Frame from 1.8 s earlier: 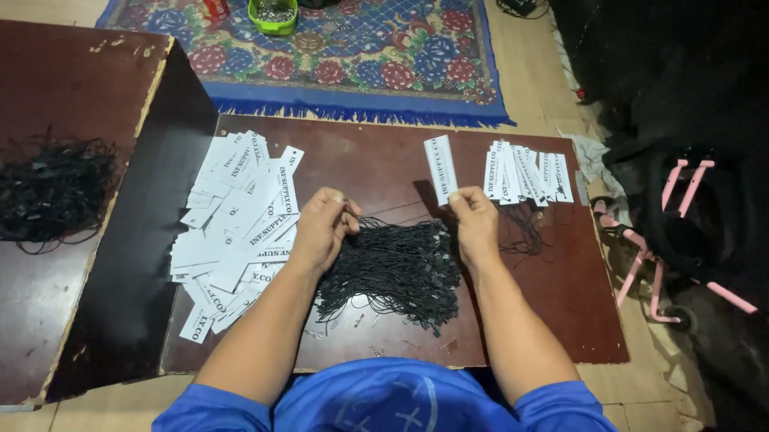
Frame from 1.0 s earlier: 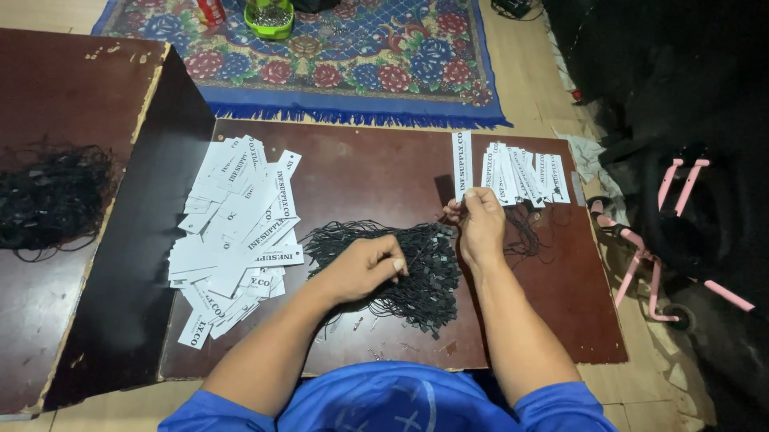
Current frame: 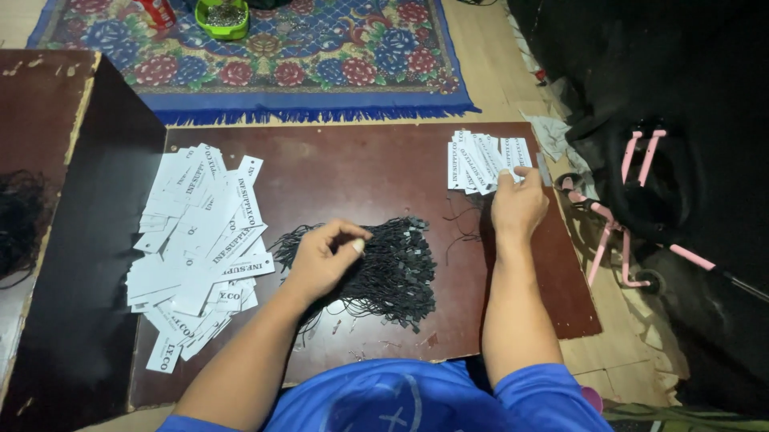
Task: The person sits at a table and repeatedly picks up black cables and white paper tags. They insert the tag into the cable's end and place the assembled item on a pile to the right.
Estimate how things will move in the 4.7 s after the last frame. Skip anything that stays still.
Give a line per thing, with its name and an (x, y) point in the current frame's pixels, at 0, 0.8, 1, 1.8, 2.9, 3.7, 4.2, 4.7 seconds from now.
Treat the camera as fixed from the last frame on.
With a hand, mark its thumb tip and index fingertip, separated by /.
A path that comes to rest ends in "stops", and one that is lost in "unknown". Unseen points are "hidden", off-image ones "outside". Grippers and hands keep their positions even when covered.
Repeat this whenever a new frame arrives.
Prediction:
thin black cable loop: hidden (367, 223) (368, 223) (384, 220) (356, 209) (360, 219) (362, 234) (366, 228)
left hand: (360, 244)/(365, 236) (323, 216)/(326, 211) (324, 218)/(330, 214) (369, 241)/(372, 231) (306, 205)/(306, 206) (323, 213)/(326, 204) (359, 235)/(366, 212) (357, 230)/(357, 201)
right hand: (507, 176)/(516, 173) (403, 216)/(402, 213) (405, 217)/(407, 214) (398, 213)/(397, 212) (410, 205)/(403, 203) (393, 209)/(389, 201) (360, 241)/(360, 234) (369, 228)/(369, 231)

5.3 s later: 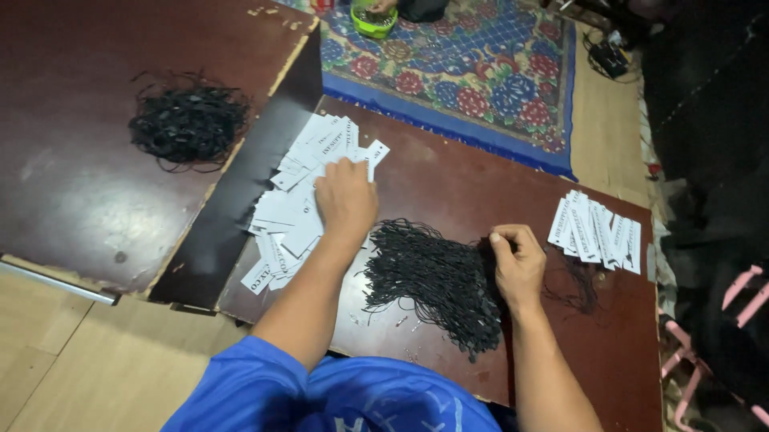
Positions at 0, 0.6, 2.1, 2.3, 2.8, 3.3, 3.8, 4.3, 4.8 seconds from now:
white printed paper tag: hidden hidden (369, 173) (363, 171) (391, 189) (445, 239) (454, 251) stops
left hand: (371, 184)/(363, 172) (335, 180)/(335, 179) (365, 182)/(364, 158) (352, 160)/(366, 156) (390, 174)/(397, 161) (453, 231)/(460, 211) (462, 246)/(472, 224) stops

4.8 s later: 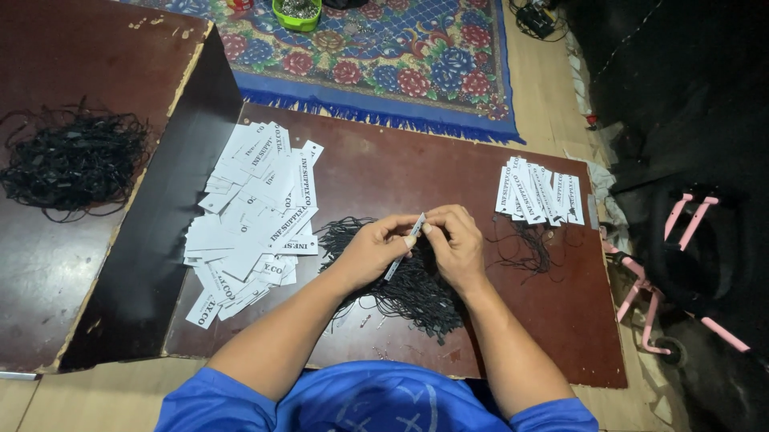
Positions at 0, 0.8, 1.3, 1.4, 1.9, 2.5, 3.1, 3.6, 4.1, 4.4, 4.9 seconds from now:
white printed paper tag: (405, 246) (405, 247) (407, 259) (402, 262) (395, 265) (398, 256) (444, 187) (478, 177) (525, 178) (554, 186) (554, 196)
thin black cable loop: (424, 227) (423, 227) (420, 229) (415, 231) (411, 233) (413, 232) (411, 204) (410, 213) (472, 220) (495, 230) (503, 234)
left hand: (413, 240)/(421, 217) (414, 240)/(422, 216) (403, 231)/(415, 229) (406, 234)/(413, 231) (405, 235)/(407, 238) (400, 230)/(404, 238) (355, 196)/(354, 197) (361, 198)/(358, 202) (417, 263)/(427, 246) (410, 253)/(419, 237) (395, 233)/(402, 223)
right hand: (426, 223)/(425, 227) (425, 225)/(426, 227) (420, 228)/(420, 232) (415, 233)/(416, 235) (411, 237)/(414, 240) (417, 237)/(417, 234) (451, 211)/(453, 213) (465, 206)/(464, 209) (498, 208)/(504, 209) (531, 216)/(537, 216) (543, 219)/(546, 216)

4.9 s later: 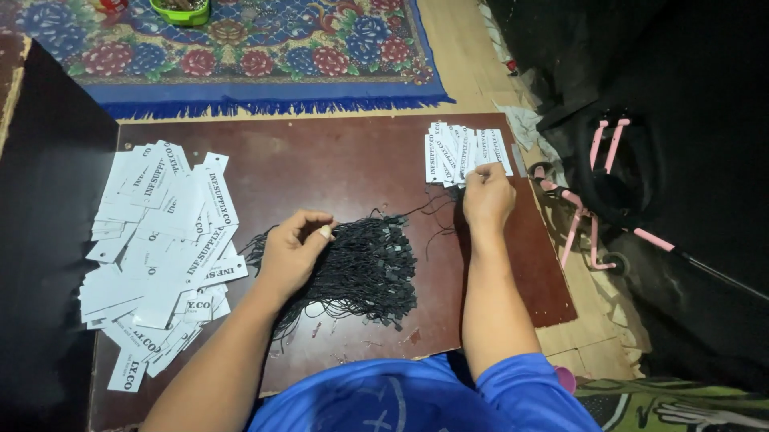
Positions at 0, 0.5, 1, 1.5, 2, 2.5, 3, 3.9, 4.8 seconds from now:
thin black cable loop: hidden hidden (354, 220) (356, 224) (359, 217) (339, 202) (337, 230) (344, 220) (350, 220)
left hand: (326, 231)/(331, 219) (318, 224)/(323, 212) (320, 225)/(324, 217) (345, 239)/(343, 208) (330, 222)/(329, 225) (281, 204)/(276, 210) (333, 231)/(335, 212) (290, 203)/(287, 193) (226, 207)/(199, 208)
right hand: (474, 179)/(476, 175) (414, 184)/(415, 179) (380, 214)/(381, 210) (364, 217)/(363, 216) (383, 195)/(381, 194) (395, 190)/(394, 186) (341, 239)/(337, 229) (352, 218)/(353, 218) (357, 217)/(359, 220)

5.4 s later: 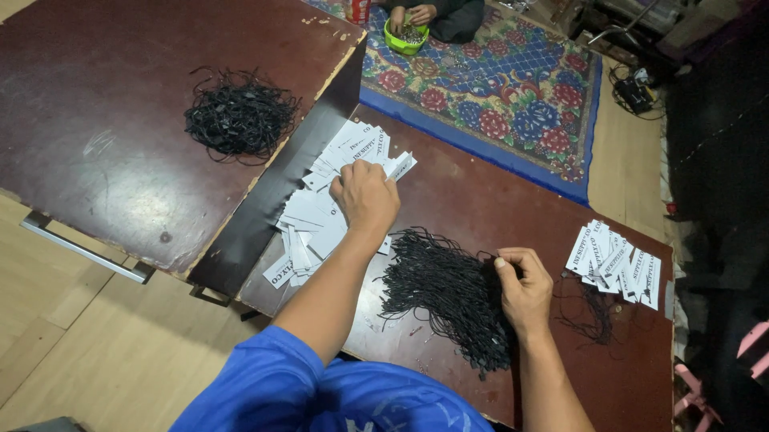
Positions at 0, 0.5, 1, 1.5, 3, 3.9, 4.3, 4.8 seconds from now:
white printed paper tag: (394, 173) (410, 176) (450, 216) (472, 247) (461, 282) (497, 231) (511, 228) (526, 227)
thin black cable loop: (490, 257) (491, 257) (493, 255) (496, 254) (487, 257) (477, 232) (479, 239) (482, 239)
left hand: (386, 181)/(382, 186) (402, 190)/(401, 185) (444, 227)/(446, 222) (469, 239)/(488, 227) (475, 250)/(472, 259) (448, 214)/(446, 216) (443, 211)/(441, 214) (435, 203)/(433, 206)
right hand: (500, 258)/(499, 260) (499, 259)/(499, 261) (500, 258)/(499, 260) (502, 256)/(501, 257) (480, 260)/(484, 247) (511, 250)/(510, 258) (522, 251)/(520, 255) (532, 252)/(530, 253)

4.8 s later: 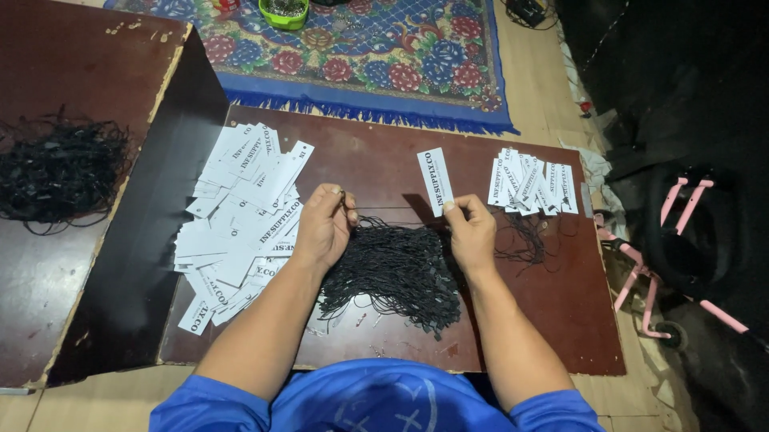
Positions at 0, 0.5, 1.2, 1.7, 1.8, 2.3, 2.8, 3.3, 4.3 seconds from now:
white printed paper tag: (436, 182) (440, 185) (409, 201) (357, 208) (386, 231) (362, 206) (367, 215) (333, 187) (339, 190)
thin black cable loop: (398, 209) (402, 207) (411, 228) (409, 226) (414, 239) (410, 225) (400, 249) (390, 223) (391, 224)
left hand: (339, 189)/(339, 193) (351, 194)/(350, 195) (396, 222)/(390, 201) (374, 219)/(385, 198) (400, 243)/(411, 213) (380, 207)/(380, 208) (383, 217)/(397, 223) (352, 197)/(349, 189) (360, 198)/(365, 189)
right hand: (449, 204)/(448, 206) (446, 204)/(445, 204) (429, 218)/(426, 215) (433, 219)/(434, 201) (423, 226)/(423, 209) (440, 209)/(436, 200) (399, 248)/(395, 225) (413, 228)/(409, 217) (421, 244)/(407, 233)

